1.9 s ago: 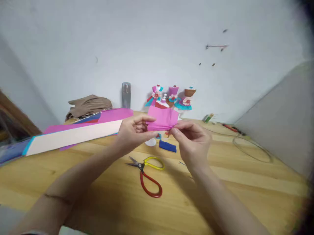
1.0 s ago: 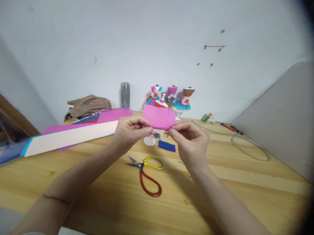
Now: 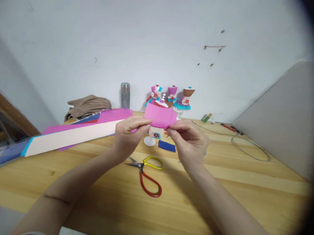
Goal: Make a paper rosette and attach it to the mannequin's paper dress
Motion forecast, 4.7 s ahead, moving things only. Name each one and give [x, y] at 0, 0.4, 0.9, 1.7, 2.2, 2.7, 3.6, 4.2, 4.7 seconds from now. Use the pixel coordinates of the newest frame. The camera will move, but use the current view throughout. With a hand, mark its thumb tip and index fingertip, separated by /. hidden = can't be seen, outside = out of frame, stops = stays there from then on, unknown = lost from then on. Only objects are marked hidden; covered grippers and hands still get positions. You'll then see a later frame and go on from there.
pink crepe paper piece: [160, 117] [160, 118] [159, 120] [161, 121] [160, 122] [161, 123] [160, 124] [159, 123] [160, 126]

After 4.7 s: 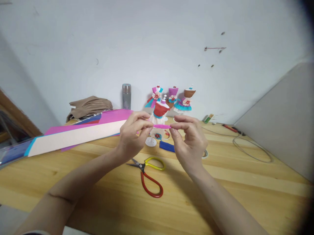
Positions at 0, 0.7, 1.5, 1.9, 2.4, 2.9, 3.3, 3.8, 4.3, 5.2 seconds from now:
pink crepe paper piece: [161, 127] [162, 129] [163, 127] [163, 128] [163, 130] [163, 134] [161, 135] [156, 138] [157, 136] [157, 131]
left hand: [148, 124]/[151, 128] [146, 130]/[154, 133] [146, 124]/[151, 126] [148, 127]/[151, 130] [149, 127]/[152, 132] [150, 132]/[149, 138] [149, 133]/[152, 131] [161, 145]/[160, 133] [157, 136]/[155, 137] [154, 133]/[149, 135]
right hand: [172, 127]/[171, 129] [176, 131]/[172, 133] [173, 129]/[172, 130] [173, 133]/[174, 134] [174, 137]/[176, 140] [173, 134]/[175, 139] [169, 135]/[173, 140] [169, 139]/[169, 143] [167, 138]/[166, 137] [175, 133]/[178, 135]

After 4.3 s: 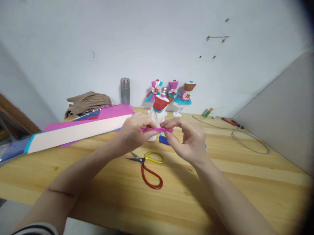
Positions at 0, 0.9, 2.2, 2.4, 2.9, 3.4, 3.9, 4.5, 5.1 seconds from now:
pink crepe paper piece: [156, 130] [156, 125] [153, 136] [154, 140] [156, 148] [161, 153] [159, 151] [157, 146] [156, 141]
dark blue pleated paper piece: [164, 140] [164, 140] [167, 141] [167, 142] [163, 142] [161, 144] [160, 145] [158, 144] [158, 140]
left hand: [157, 130]/[154, 131] [154, 128]/[149, 129] [149, 133]/[146, 136] [148, 135]/[145, 139] [154, 146]/[150, 147] [157, 149]/[152, 152] [156, 147]/[150, 150] [153, 143]/[148, 148] [155, 139]/[149, 143]
right hand: [167, 132]/[165, 131] [175, 127]/[177, 129] unknown

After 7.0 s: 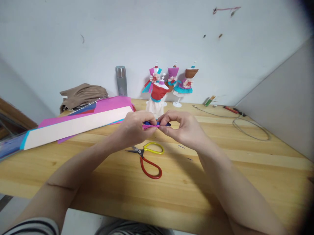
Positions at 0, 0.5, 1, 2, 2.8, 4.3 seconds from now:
left hand: [153, 126]/[154, 128] [151, 125]/[151, 129] [152, 125]/[152, 127] [152, 123]/[159, 119] [147, 123]/[151, 126] [158, 123]/[159, 124]
right hand: [160, 126]/[162, 130] [159, 127]/[161, 130] [160, 126]/[162, 130] [157, 126]/[158, 127] [157, 127]/[158, 128] [161, 117]/[157, 114]

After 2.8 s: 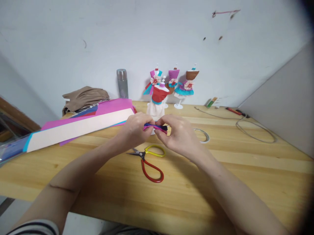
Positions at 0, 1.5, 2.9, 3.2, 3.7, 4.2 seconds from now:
pink crepe paper piece: [155, 128] [156, 126] [134, 127] [138, 138] [148, 140] [154, 152]
dark blue pleated paper piece: [158, 127] [161, 126] [138, 141] [146, 143] stops
left hand: [148, 126]/[152, 129] [159, 125]/[160, 126] [136, 123]/[138, 129] [142, 137]/[143, 144] [148, 140]/[147, 142] [153, 152]/[152, 151]
right hand: [158, 129]/[159, 131] [162, 120]/[158, 116] [143, 137]/[148, 137] [148, 133]/[145, 128] [149, 141]/[153, 137] [156, 153]/[160, 154]

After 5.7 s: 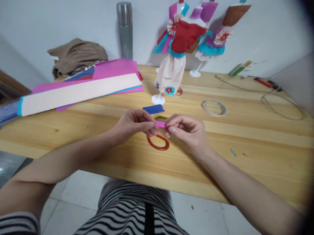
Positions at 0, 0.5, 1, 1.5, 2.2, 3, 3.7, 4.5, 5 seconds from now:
left hand: [158, 125]/[153, 125] [156, 130]/[151, 126] [161, 137]/[161, 124] [154, 131]/[157, 133] [151, 137]/[158, 122] [153, 130]/[154, 132] [149, 129]/[152, 132] [155, 132]/[155, 132] [159, 132]/[154, 132]
right hand: [167, 128]/[169, 129] [162, 127]/[170, 123] [160, 129]/[165, 127] [161, 130]/[162, 130] [162, 128]/[163, 130] [157, 131]/[157, 133] [160, 128]/[160, 128] [156, 131]/[159, 133] [156, 132]/[160, 132]

